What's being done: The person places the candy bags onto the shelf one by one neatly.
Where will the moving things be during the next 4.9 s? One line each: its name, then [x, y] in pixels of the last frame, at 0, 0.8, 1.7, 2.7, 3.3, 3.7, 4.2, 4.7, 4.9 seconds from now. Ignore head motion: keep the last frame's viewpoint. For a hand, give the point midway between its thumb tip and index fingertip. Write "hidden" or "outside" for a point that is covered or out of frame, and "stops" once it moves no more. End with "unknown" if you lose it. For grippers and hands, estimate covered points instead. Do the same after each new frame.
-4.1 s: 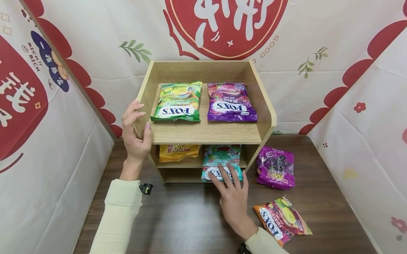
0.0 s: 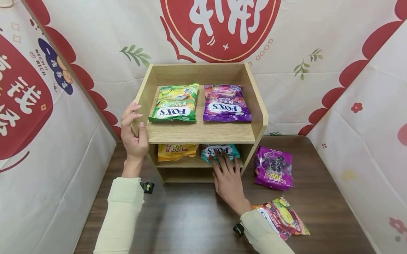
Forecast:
orange and red Fox's fruits candy bag: [282, 219] [282, 219] [278, 218] [279, 219] [279, 217] [279, 217] [273, 215] [258, 209] [251, 211]
right hand: [218, 164] [230, 177] [292, 216] [296, 226] [297, 224] [300, 224] [294, 220] [279, 212] [273, 211]

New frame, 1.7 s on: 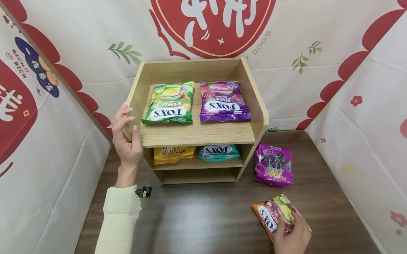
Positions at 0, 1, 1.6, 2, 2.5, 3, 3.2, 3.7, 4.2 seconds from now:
orange and red Fox's fruits candy bag: [280, 217] [280, 218] [281, 216] [280, 216] [274, 214] [259, 209] [252, 211] [239, 210] [225, 206]
right hand: [293, 215] [297, 224] [299, 222] [301, 222] [295, 218] [281, 211] [275, 211] [260, 208] [246, 202]

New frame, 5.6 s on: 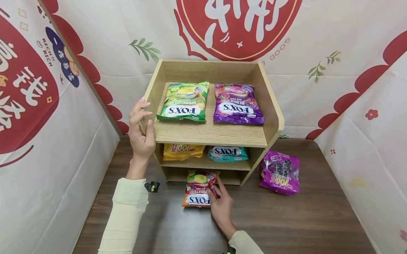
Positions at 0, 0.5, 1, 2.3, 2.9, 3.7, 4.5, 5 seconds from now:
orange and red Fox's fruits candy bag: [200, 189] [190, 183] [184, 181] [185, 180] [183, 177] [182, 173] stops
right hand: [219, 182] [209, 175] [203, 173] [188, 193] [186, 187] [185, 180] [187, 181] [186, 186]

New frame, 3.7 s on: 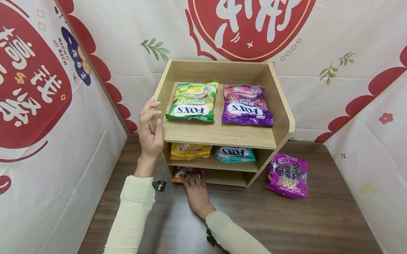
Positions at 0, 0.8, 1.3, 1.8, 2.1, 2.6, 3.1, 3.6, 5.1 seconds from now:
right hand: [192, 180] [193, 181] [192, 185] [193, 183] [191, 183] [195, 185] [222, 187] [274, 185] [310, 177]

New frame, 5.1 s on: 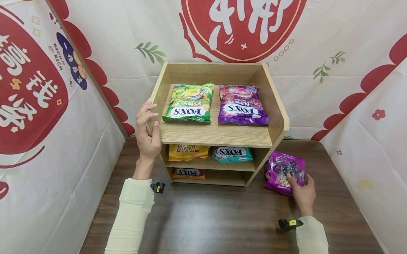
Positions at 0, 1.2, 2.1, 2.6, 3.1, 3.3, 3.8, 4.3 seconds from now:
magenta Lot 100 gummy bag: [285, 174] [285, 173] [284, 189] [278, 203] [269, 211] [263, 215] [246, 209] [232, 203]
right hand: [307, 175] [306, 177] [305, 195] [302, 210] [293, 217] [288, 218] [270, 209] [255, 200]

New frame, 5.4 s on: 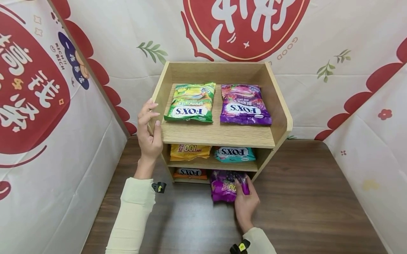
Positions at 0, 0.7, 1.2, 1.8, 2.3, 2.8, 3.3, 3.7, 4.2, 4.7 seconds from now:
magenta Lot 100 gummy bag: [229, 183] [230, 183] [229, 183] [228, 180] [230, 177] [230, 176] stops
right hand: [248, 178] [250, 182] [250, 195] [242, 190] [243, 183] [244, 183] [231, 192] [226, 189] [228, 185] [228, 182]

